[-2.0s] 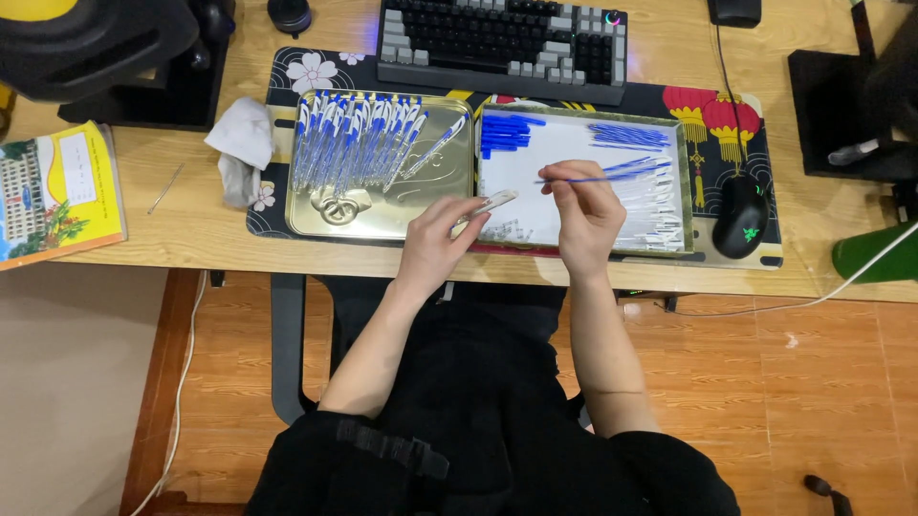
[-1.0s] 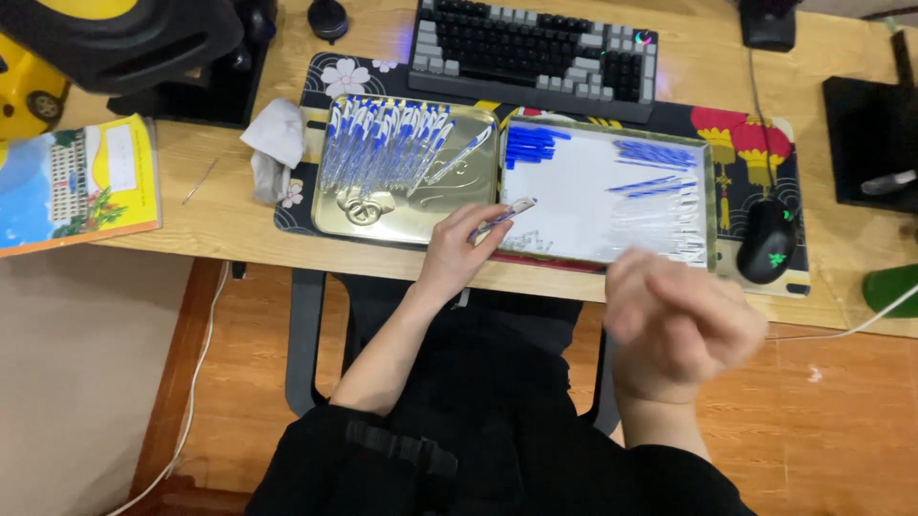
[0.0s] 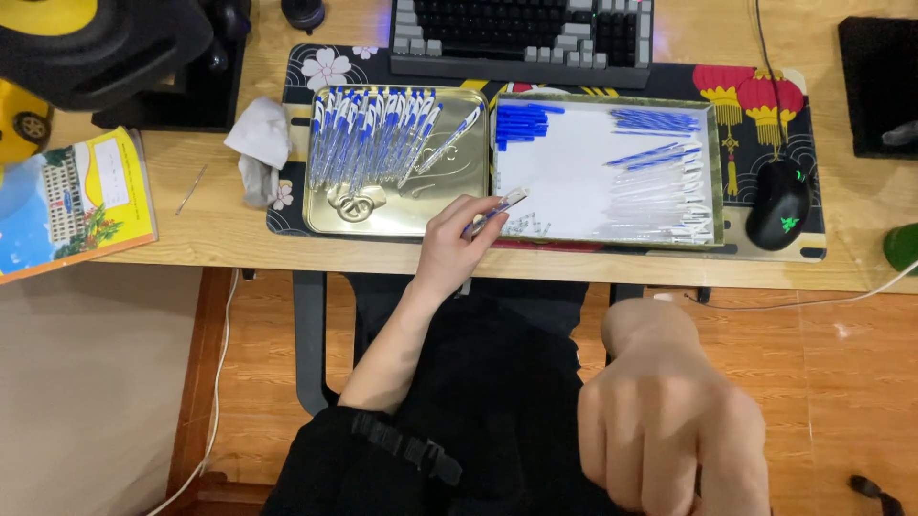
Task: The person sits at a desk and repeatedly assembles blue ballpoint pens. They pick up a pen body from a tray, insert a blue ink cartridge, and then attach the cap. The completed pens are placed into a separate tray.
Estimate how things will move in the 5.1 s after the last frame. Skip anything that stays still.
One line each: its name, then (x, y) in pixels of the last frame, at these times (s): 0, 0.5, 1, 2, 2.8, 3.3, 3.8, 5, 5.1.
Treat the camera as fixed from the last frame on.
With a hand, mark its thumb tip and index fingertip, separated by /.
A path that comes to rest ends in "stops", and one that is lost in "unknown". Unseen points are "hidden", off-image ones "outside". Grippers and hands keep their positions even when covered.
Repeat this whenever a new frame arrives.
clear pen barrel with white clip: (495, 212) (494, 194) (490, 193) (496, 230) (496, 235) (484, 230) (473, 219) (491, 219) (497, 223)
blue pen cap: hidden hidden hidden (554, 231) (541, 233) (537, 223) (528, 211) (523, 212) (530, 217)
left hand: (504, 217)/(504, 204) (489, 208)/(497, 207) (495, 202)/(506, 199) (511, 235)/(516, 217) (515, 240)/(507, 227) (506, 228)/(496, 218) (502, 219)/(490, 210) (490, 220)/(499, 209) (498, 226)/(507, 214)
right hand: outside (475, 263)/(474, 262) (469, 242)/(477, 235) (549, 233)/(542, 217) (534, 234)/(529, 225) (520, 224)/(518, 218) (547, 210)/(546, 207) (583, 198)/(575, 177) (585, 208)/(600, 158)

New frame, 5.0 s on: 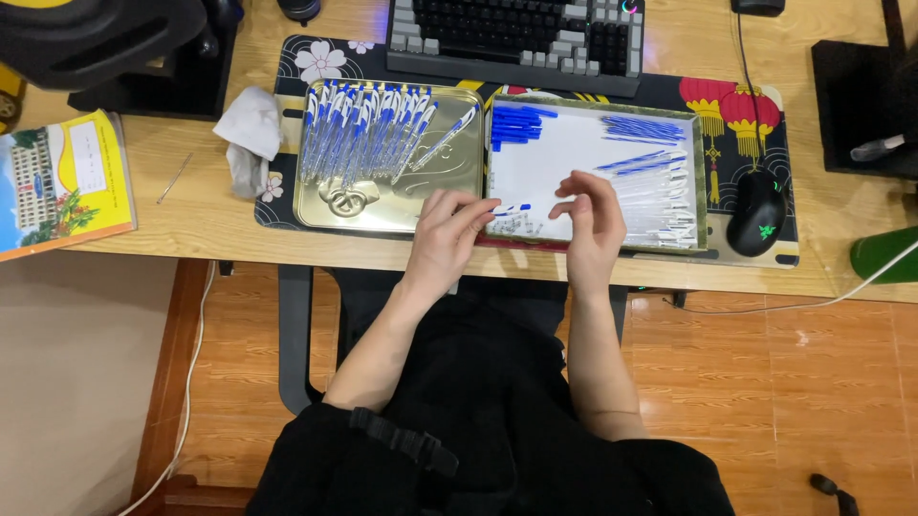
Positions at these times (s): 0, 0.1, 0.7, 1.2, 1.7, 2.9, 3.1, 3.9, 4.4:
clear pen barrel with white clip: (491, 214) (496, 218) (514, 227) (309, 120) (319, 117) hidden hidden hidden hidden
clear pen barrel with white clip: hidden hidden hidden hidden hidden (509, 197) (432, 165) (444, 168) (423, 156)
left hand: (489, 214)/(498, 204) (497, 220)/(506, 209) (521, 231)/(525, 220) (325, 121)/(318, 108) (350, 131)/(350, 125) (465, 204)/(478, 191) (410, 191)/(418, 181) (419, 194)/(426, 186) (429, 199)/(423, 167)
right hand: (581, 196)/(574, 175) (586, 204)/(600, 156) (557, 237)/(587, 152) (604, 186)/(618, 156) (593, 191)/(590, 186) (539, 163)/(532, 157) (614, 128)/(608, 132) (641, 167)/(640, 170) (583, 158)/(583, 152)

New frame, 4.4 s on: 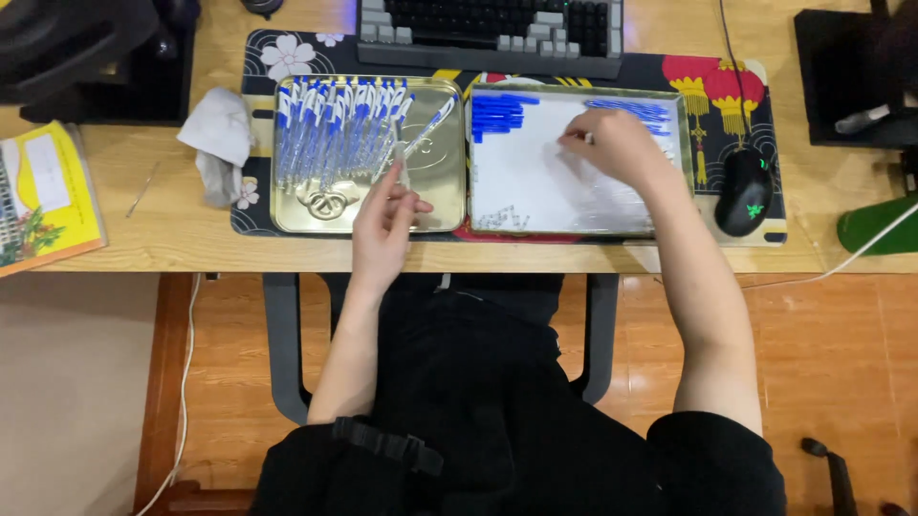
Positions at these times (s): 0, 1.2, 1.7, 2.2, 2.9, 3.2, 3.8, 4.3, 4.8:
clear pen barrel with white clip: (400, 158) (468, 215) (470, 220) (462, 229) (457, 227) (453, 230) (459, 229) (451, 222) (445, 237)
thin blue ink refill: hidden hidden hidden hidden hidden hidden hidden (618, 89) (518, 195)
left hand: (409, 202)/(401, 169) (454, 237)/(462, 215) (455, 236)/(466, 220) (458, 239)/(467, 222) (456, 233)/(466, 218) (461, 236)/(464, 217) (466, 239)/(470, 220) (458, 234)/(461, 211) (466, 239)/(459, 227)
right hand: (566, 149)/(566, 142) (504, 182)/(505, 156) (498, 204)/(500, 196) (486, 218)/(486, 210) (480, 221)/(469, 214) (479, 225)/(466, 215) (636, 124)/(632, 129) (625, 118)/(629, 109) (521, 195)/(515, 188)

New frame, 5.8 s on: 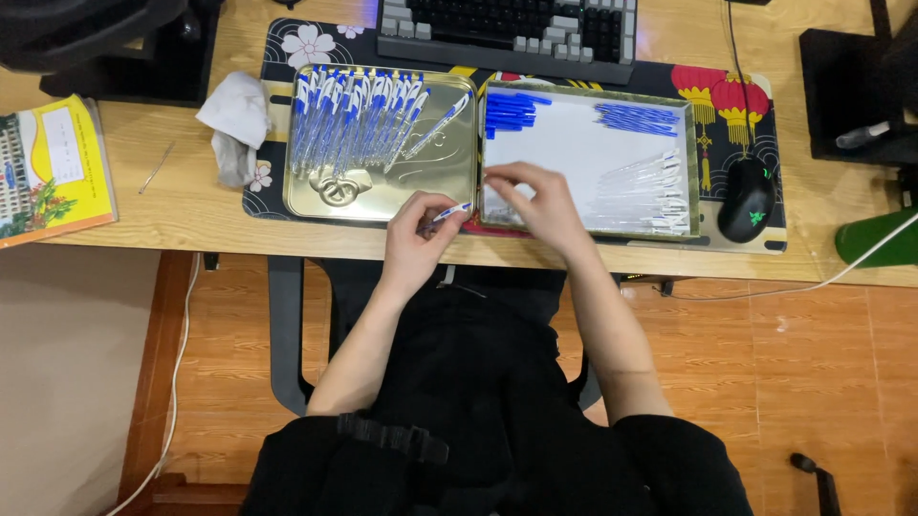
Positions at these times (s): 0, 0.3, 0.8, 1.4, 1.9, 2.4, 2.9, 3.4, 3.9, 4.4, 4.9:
clear pen barrel with white clip: (446, 215) (442, 214) (444, 210) (442, 212) (455, 224) (453, 219) (451, 218) (455, 221) (460, 221) (456, 218) (469, 235)
blue pen cap: hidden hidden hidden (509, 121) (493, 194) (492, 202) (492, 203) (498, 209) (499, 210) (484, 210) (490, 230)
left hand: (466, 212)/(459, 206) (462, 208)/(459, 206) (464, 207)/(459, 205) (467, 210)/(459, 201) (480, 224)/(471, 214) (474, 219)/(467, 212) (472, 218)/(461, 210) (473, 222)/(466, 212) (471, 224)/(470, 216) (465, 221)/(466, 211) (479, 236)/(482, 231)
right hand: (488, 188)/(483, 171) (539, 130)/(533, 129) (511, 124)/(515, 122) (501, 143)/(504, 125) (481, 209)/(482, 195) (478, 211)/(479, 202) (475, 211)/(475, 204) (480, 217)/(477, 209) (483, 223)/(482, 200) (492, 212)/(490, 206) (493, 231)/(492, 224)

